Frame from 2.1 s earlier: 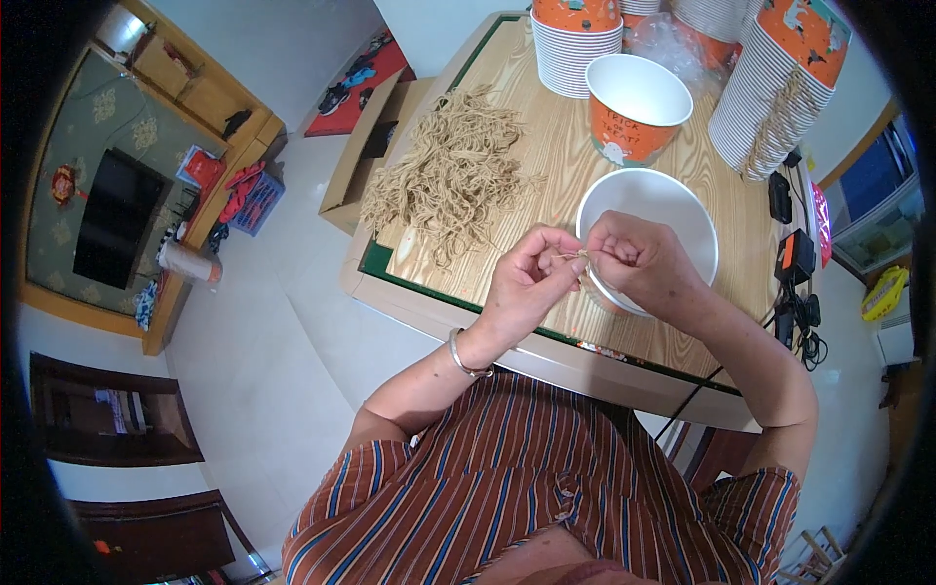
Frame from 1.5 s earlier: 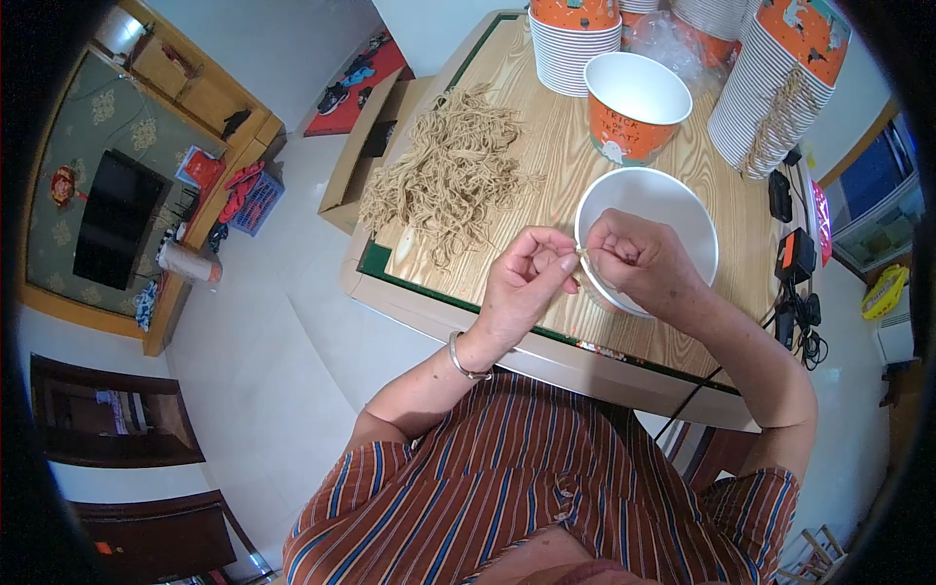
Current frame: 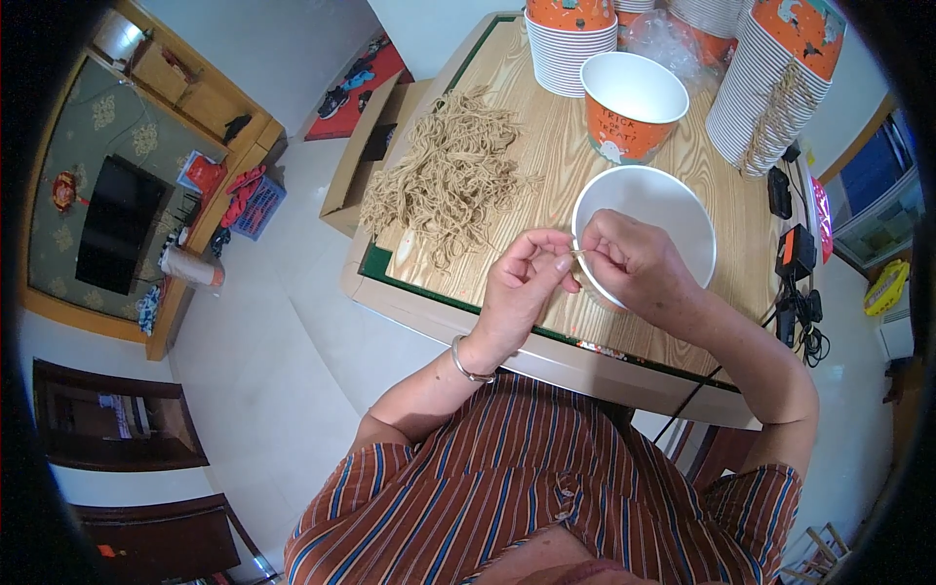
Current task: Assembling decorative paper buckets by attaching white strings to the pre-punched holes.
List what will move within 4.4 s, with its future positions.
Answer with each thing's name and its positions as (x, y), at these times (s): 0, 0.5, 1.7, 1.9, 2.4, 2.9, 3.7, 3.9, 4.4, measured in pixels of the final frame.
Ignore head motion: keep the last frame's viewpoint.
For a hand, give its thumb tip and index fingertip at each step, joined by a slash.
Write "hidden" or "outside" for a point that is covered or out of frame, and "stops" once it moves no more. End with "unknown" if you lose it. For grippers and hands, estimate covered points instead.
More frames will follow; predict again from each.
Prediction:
left hand: (566, 257)/(567, 244) (554, 254)/(561, 249) (561, 259)/(561, 248) (561, 253)/(562, 235) (546, 246)/(551, 240) (565, 263)/(565, 251) (548, 253)/(553, 250) (543, 249)/(548, 244) (559, 248)/(564, 249)

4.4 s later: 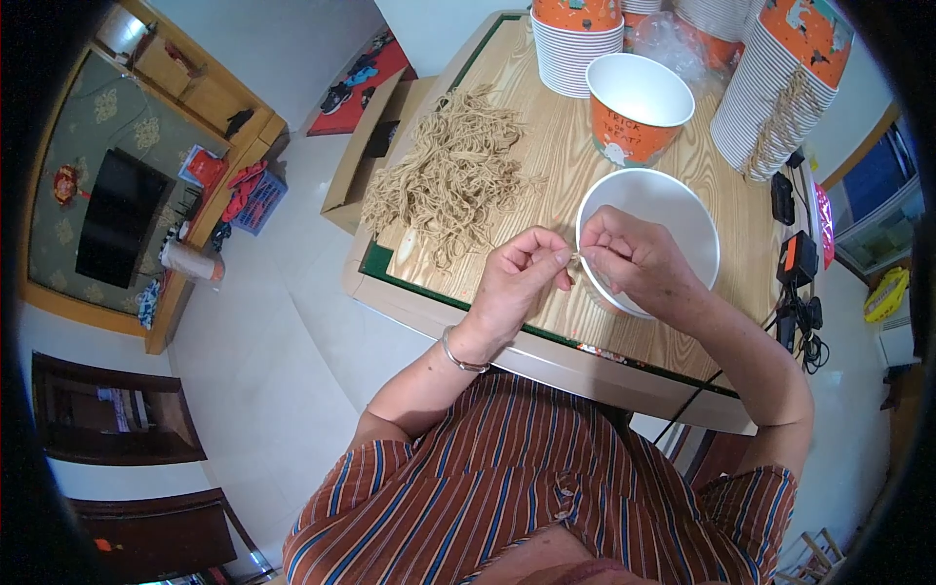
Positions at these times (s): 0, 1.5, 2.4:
left hand: (562, 251)/(567, 252) (534, 248)/(548, 246) (570, 265)/(569, 259)

